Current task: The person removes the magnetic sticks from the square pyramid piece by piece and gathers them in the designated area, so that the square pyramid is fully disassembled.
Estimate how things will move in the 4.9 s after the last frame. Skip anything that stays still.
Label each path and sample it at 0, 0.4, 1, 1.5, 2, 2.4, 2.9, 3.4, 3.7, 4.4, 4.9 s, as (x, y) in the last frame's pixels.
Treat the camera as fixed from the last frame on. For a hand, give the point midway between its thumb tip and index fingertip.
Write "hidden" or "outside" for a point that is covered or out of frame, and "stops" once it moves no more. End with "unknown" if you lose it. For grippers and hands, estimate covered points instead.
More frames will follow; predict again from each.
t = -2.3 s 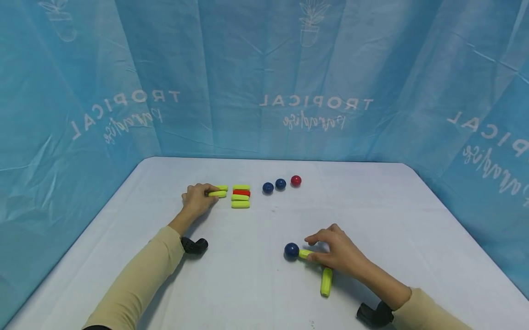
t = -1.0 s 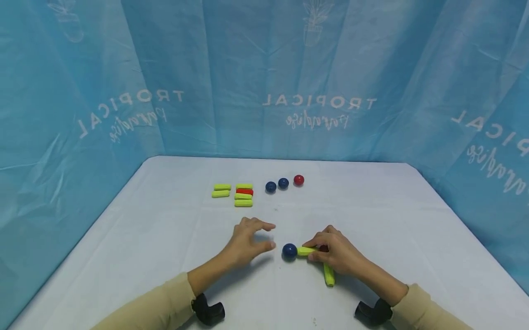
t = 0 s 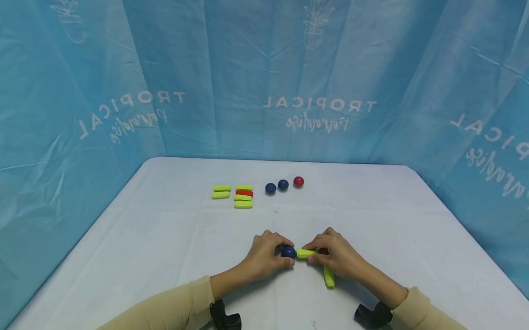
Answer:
dark blue magnetic ball: (288, 253) (277, 229) (293, 193) (299, 190) (299, 191) (293, 197) stops
yellow-green magnetic stick: (308, 254) (307, 255) (308, 254) (308, 255) (307, 254) (299, 255) (283, 254) (284, 255) (285, 254) (287, 253) (277, 249)
yellow-green magnetic stick: (329, 275) (332, 274) (331, 274) (331, 274) (331, 274) (321, 277) (305, 275) stops
red magnetic ball: (324, 251) hidden hidden hidden hidden hidden (301, 250) (303, 252) stops
left hand: (287, 251) (277, 228) (289, 192) (294, 187) (295, 189) (288, 181) (270, 188) (262, 224) (260, 244) (280, 253) (269, 247)
right hand: (298, 254) (299, 254) (299, 255) (299, 254) (299, 253) (291, 255) (278, 252) (294, 250) stops

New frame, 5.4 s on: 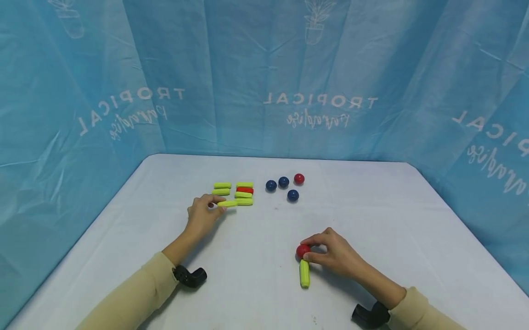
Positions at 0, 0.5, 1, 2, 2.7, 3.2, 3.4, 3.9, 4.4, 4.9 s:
yellow-green magnetic stick: (227, 204) (220, 197) stops
yellow-green magnetic stick: (304, 273) (295, 269) (289, 267) (286, 256) (287, 255) (267, 243) (243, 222) (220, 201) stops
left hand: (221, 203) (214, 196) (212, 195) (268, 246) (282, 254) (262, 242) (239, 222) (216, 200) (214, 200) (235, 218)

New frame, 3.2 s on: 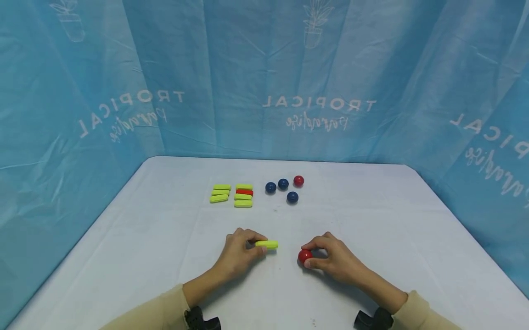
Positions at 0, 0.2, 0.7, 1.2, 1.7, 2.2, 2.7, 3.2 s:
yellow-green magnetic stick: (266, 245) (243, 224) (220, 202) stops
red magnetic ball: (305, 257) (305, 257) (305, 256) (304, 257) (305, 257) (305, 258) (306, 222) (310, 191)
left hand: (262, 244) (239, 224) (215, 202) (213, 202) (234, 220) (259, 278) (258, 285) (258, 285)
right hand: (296, 256) (296, 256) (297, 256) (296, 256) (296, 256) (295, 257) (298, 222) (303, 189)

